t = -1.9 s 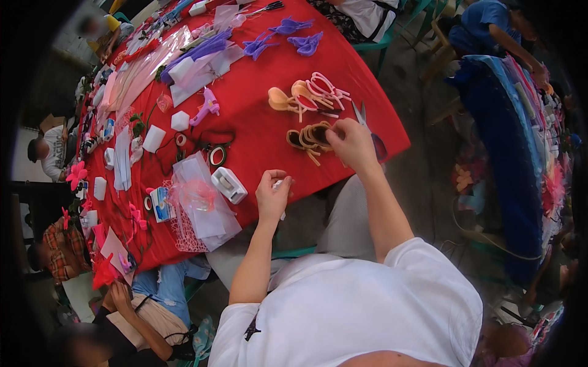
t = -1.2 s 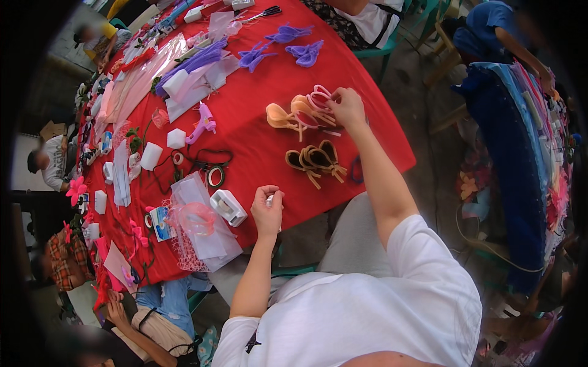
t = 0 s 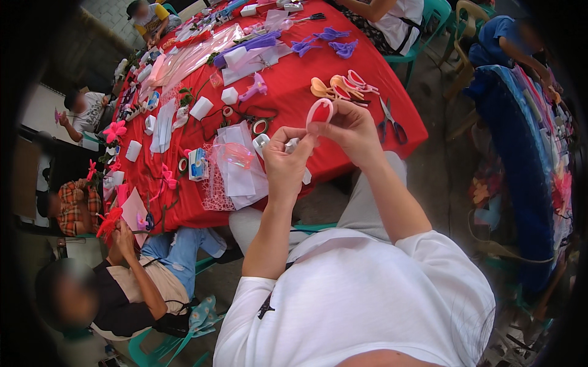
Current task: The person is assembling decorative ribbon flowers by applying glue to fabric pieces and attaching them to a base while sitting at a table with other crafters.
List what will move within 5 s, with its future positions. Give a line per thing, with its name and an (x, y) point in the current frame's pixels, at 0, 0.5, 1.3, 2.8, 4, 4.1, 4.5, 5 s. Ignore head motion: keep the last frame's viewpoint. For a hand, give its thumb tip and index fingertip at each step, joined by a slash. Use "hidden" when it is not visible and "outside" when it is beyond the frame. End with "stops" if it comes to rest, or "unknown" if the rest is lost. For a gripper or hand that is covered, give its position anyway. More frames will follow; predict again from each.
left hand: (311, 132)/(310, 132) (315, 132)/(313, 131) (320, 134)/(316, 132) (329, 131)/(327, 128) (330, 132)/(328, 131) (323, 131)/(322, 128) (320, 128)/(311, 124) (316, 130)/(309, 130)
right hand: (314, 128)/(315, 117) (316, 126)/(322, 112) (316, 114)/(336, 115) (326, 101)/(335, 89) (336, 98)/(335, 87) (345, 92)/(342, 78) (340, 113)/(332, 106) (342, 123)/(335, 111)

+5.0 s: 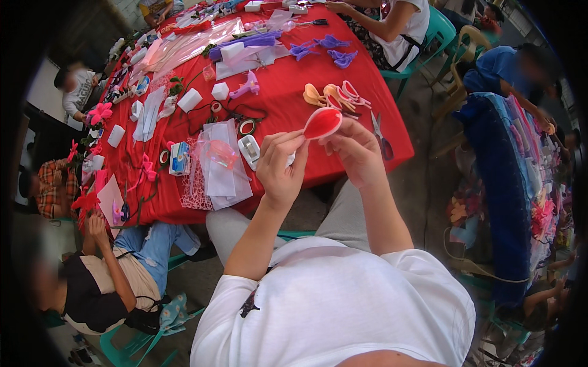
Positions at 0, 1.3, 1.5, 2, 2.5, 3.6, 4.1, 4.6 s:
left hand: (307, 139)/(301, 139) (308, 138)/(308, 135) (309, 138)/(309, 136) (308, 138)/(310, 137) (311, 138)/(311, 138) (315, 139)/(317, 140) (314, 138)/(317, 138) (312, 139)/(314, 132)
right hand: (335, 135)/(329, 122) (321, 132)/(320, 128) (322, 132)/(321, 129) (318, 130)/(318, 128) (318, 129)/(319, 127) (322, 122)/(321, 115) (320, 110)/(324, 97) (310, 129)/(323, 118)

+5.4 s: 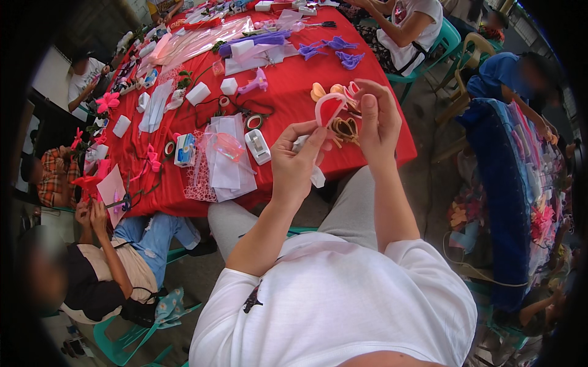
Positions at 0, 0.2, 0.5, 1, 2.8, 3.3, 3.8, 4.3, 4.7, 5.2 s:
pink-edged red pipe-cleaner petal: (329, 109) (326, 110) (332, 113) (332, 116) (334, 110) (324, 110) (298, 124) (296, 115) stops
pink-edged red pipe-cleaner petal: (355, 89) (355, 89) (355, 89) (355, 89) (355, 89) (355, 89) (355, 89) (355, 89) (336, 83) (316, 103)
left hand: (320, 130)/(319, 123) (318, 129)/(317, 121) (322, 132)/(322, 126) (324, 135)/(324, 130) (325, 137)/(313, 123) (315, 131)/(307, 125) (301, 139)/(301, 141) (293, 135)/(285, 129) (311, 115)/(310, 112) (304, 124)/(307, 121)
right hand: (358, 94)/(360, 85) (334, 120)/(331, 117) (333, 120)/(332, 116) (327, 124)/(327, 116) (335, 127)/(333, 125) (330, 132)/(330, 124) (367, 97)/(368, 97) (361, 93)/(364, 92) (339, 96)/(339, 96) (310, 111)/(314, 111)

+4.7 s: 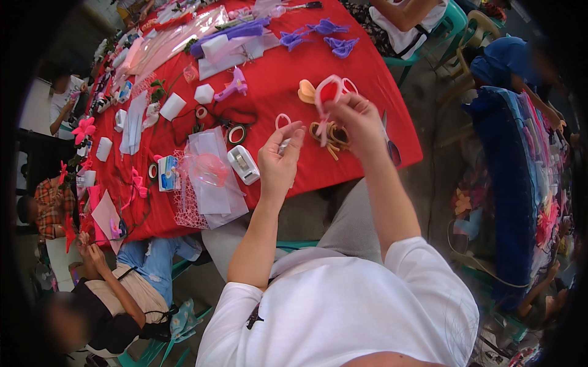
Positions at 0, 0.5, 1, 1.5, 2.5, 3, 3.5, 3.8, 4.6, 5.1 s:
pink-edged red pipe-cleaner petal: (328, 94) (301, 144) (299, 149) (303, 147) (298, 151) (296, 156) (303, 158) (306, 155) (296, 147) (298, 148)
left hand: (299, 132)/(298, 126) (290, 159)/(293, 152) (290, 163)/(294, 164) (299, 164)/(299, 165) (293, 167)/(296, 162) (282, 165)/(273, 159) (287, 169)/(280, 171) (292, 169)/(283, 169) (289, 163)/(283, 151) (289, 162)/(285, 151)
right hand: (333, 104)/(333, 105) (296, 146)/(300, 143) (295, 144)/(313, 148) (292, 144)/(320, 140) (291, 143)/(311, 125) (311, 142)/(322, 101) (313, 166)/(306, 161) (309, 160)/(306, 157) (307, 156)/(305, 149) (308, 154)/(311, 152)

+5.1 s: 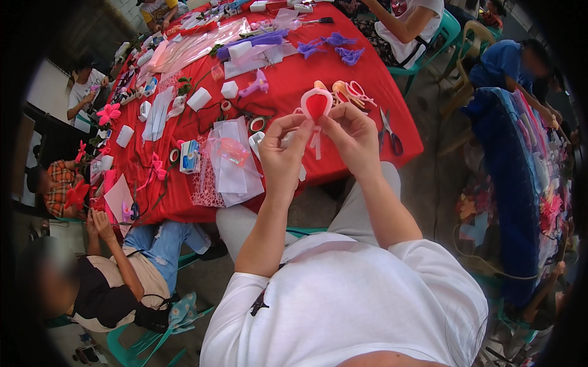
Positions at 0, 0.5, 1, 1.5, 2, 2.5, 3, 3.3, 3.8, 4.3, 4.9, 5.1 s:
pink-edged red pipe-cleaner petal: (316, 105) (320, 117) (319, 115) (318, 114) (317, 115) (310, 115) (310, 118) (312, 119) (318, 110) (332, 115) stops
left hand: (307, 124)/(304, 118) (305, 125)/(305, 122) (306, 127)/(307, 128) (306, 126)/(307, 124) (311, 126)/(308, 124) (306, 124)/(303, 123) (312, 125)/(313, 122) (314, 126)/(316, 123) (324, 133)/(322, 129) (324, 135)/(323, 133) (318, 130)/(317, 133) (316, 128)/(315, 135)
right hand: (322, 119)/(325, 118) (318, 127)/(321, 126) (319, 125)/(320, 126) (323, 126)/(324, 131) (323, 125)/(324, 126) (325, 127)/(325, 128) (324, 130)/(326, 132) (324, 130)/(326, 132) (329, 120)/(331, 124) (322, 124)/(323, 113) (321, 123)/(325, 112) (324, 118)/(330, 112)

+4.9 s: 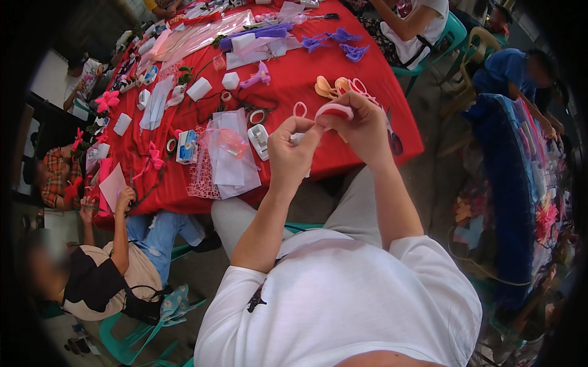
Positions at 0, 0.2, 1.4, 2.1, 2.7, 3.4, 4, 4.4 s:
pink-edged red pipe-cleaner petal: (334, 113) (334, 112) (328, 107) (334, 108) (329, 101) (331, 115) (331, 121) (293, 110)
left hand: (320, 125)/(319, 128) (318, 123)/(318, 130) (314, 116)/(311, 108) (331, 128)/(330, 125) (323, 122)/(322, 119) (314, 123)/(311, 117) (315, 127)/(315, 126) (300, 120)/(293, 121)
right hand: (324, 118)/(328, 107) (327, 113)/(334, 108) (329, 114)/(328, 101) (328, 110)/(335, 99) (321, 110)/(328, 93) (374, 89)/(369, 85) (364, 120)/(363, 119) (365, 105)/(365, 103)

